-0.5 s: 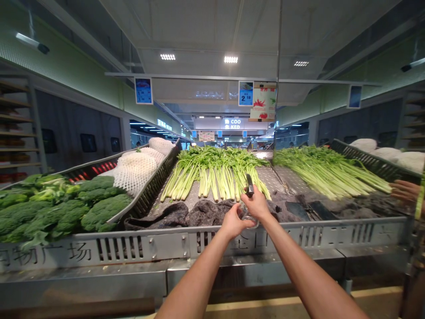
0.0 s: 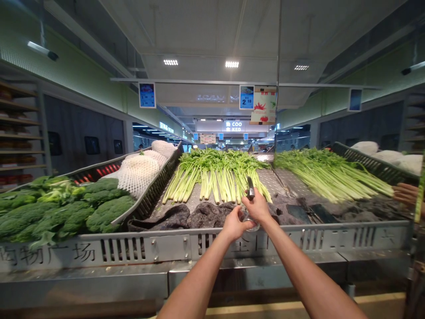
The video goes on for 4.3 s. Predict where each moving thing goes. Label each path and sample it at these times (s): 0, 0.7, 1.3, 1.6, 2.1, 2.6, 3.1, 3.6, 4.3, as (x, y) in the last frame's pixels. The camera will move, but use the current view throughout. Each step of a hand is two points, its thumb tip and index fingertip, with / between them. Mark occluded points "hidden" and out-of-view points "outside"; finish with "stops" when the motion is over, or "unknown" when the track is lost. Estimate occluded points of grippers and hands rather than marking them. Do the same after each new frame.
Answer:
clear spray bottle with black nozzle: (249, 207) (240, 206) (232, 207) (223, 208) (221, 208) (215, 208) (210, 208) (197, 209) (179, 213)
left hand: (255, 225)/(247, 211) (245, 223)/(237, 211) (237, 225)/(229, 210) (227, 225)/(220, 210) (224, 224)/(217, 210) (219, 226)/(213, 213) (213, 226)/(206, 214) (201, 226)/(194, 213) (183, 229)/(179, 217)
right hand: (244, 198)/(246, 192) (236, 197)/(237, 192) (228, 197)/(230, 193) (218, 198)/(221, 191) (216, 198)/(218, 192) (210, 198)/(213, 194) (204, 199)/(207, 193) (191, 200)/(194, 194) (173, 202)/(176, 195)

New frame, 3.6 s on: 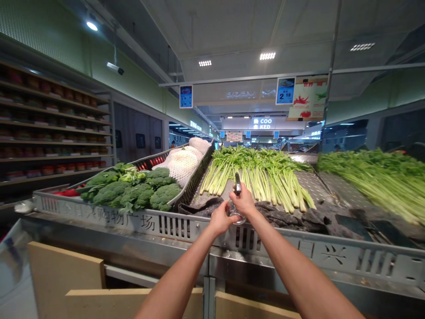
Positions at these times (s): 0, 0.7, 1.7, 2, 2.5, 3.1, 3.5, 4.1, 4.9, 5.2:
clear spray bottle with black nozzle: (236, 202) (220, 203) (226, 207) (228, 202) (225, 203) (233, 195) (237, 194) (251, 192) (265, 194) (268, 195)
left hand: (240, 218)/(232, 206) (224, 218)/(218, 206) (232, 198)/(232, 192) (230, 198)/(229, 188) (232, 196)/(228, 191) (240, 186)/(234, 181) (242, 186)/(238, 181) (257, 184)/(252, 178) (271, 185)/(266, 179) (273, 186)/(268, 179)
right hand: (232, 192)/(233, 187) (215, 193)/(217, 186) (235, 198)/(230, 193) (226, 215)/(227, 200) (226, 214)/(230, 199) (231, 205)/(239, 191) (234, 205)/(242, 192) (251, 204)/(255, 193) (263, 205)/(267, 193) (264, 205)/(269, 194)

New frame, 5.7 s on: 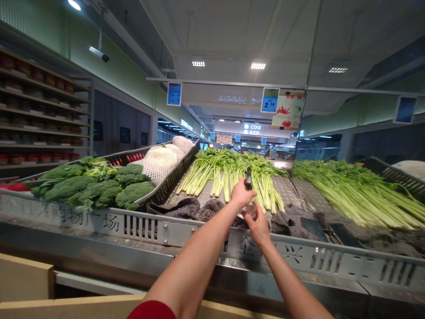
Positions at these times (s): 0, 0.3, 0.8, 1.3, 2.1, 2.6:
clear spray bottle with black nozzle: (249, 200) (251, 202) (263, 207) (270, 210) (273, 213) (269, 213)
left hand: (254, 193)/(250, 186) (256, 195)/(251, 185) (270, 199)/(265, 191) (278, 203)/(272, 191) (282, 207)/(276, 195) (280, 209)/(273, 195)
right hand: (244, 212)/(251, 200) (246, 214)/(254, 201) (258, 218)/(269, 207) (265, 222)/(277, 210) (267, 224)/(280, 213) (264, 225)/(277, 213)

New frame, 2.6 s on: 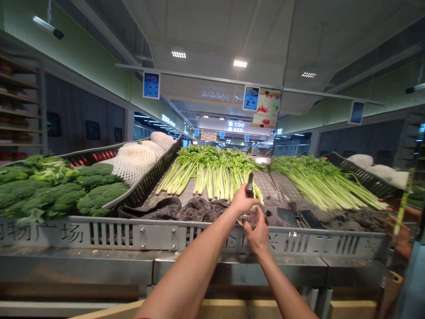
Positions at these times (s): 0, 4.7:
clear spray bottle with black nozzle: (249, 207) (293, 223)
left hand: (259, 202)/(253, 190) (299, 250)/(285, 218)
right hand: (245, 219)/(256, 207) (308, 201)/(295, 203)

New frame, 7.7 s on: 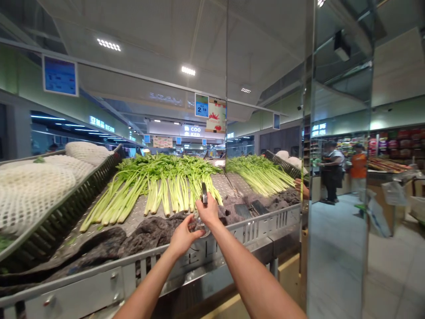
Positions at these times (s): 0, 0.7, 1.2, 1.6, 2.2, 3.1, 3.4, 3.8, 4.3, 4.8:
clear spray bottle with black nozzle: (201, 215) (200, 216) (199, 216) (197, 213) (189, 218) (185, 220) (182, 220) (177, 219) (170, 221) (172, 221)
left hand: (204, 230)/(198, 215) (204, 234)/(195, 214) (202, 234)/(195, 215) (200, 231)/(192, 212) (191, 237)/(184, 221) (187, 238)/(181, 221) (184, 239)/(177, 222) (179, 237)/(171, 219) (173, 239)/(167, 222) (174, 238)/(168, 220)
right hand: (200, 200)/(200, 198) (200, 201)/(199, 198) (198, 201)/(198, 199) (196, 197)/(197, 196) (185, 203)/(186, 202) (183, 204)/(183, 203) (179, 205)/(179, 204) (176, 203)/(176, 201) (168, 205)/(169, 203) (171, 205)/(172, 201)

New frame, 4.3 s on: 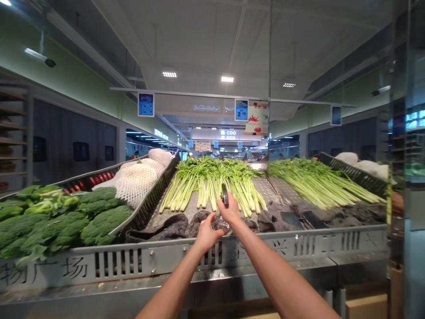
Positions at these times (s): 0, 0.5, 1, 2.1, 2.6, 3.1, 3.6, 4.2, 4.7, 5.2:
clear spray bottle with black nozzle: (222, 215) (223, 215) (218, 212) (199, 208) (189, 213) (181, 214) (196, 202) (225, 209) (243, 214) (254, 217)
left hand: (225, 232)/(218, 215) (225, 231)/(218, 214) (221, 228)/(211, 211) (200, 224)/(190, 207) (191, 228)/(180, 212) (184, 228)/(173, 213) (202, 216)/(190, 202) (231, 223)/(218, 209) (250, 228)/(236, 217) (260, 234)/(246, 217)
right hand: (220, 201)/(221, 199) (222, 201)/(223, 198) (216, 196)/(216, 194) (197, 189)/(197, 189) (186, 194)/(187, 195) (177, 193)/(178, 194) (195, 185)/(196, 186) (222, 192)/(223, 193) (240, 197)/(240, 199) (251, 201)/(251, 201)

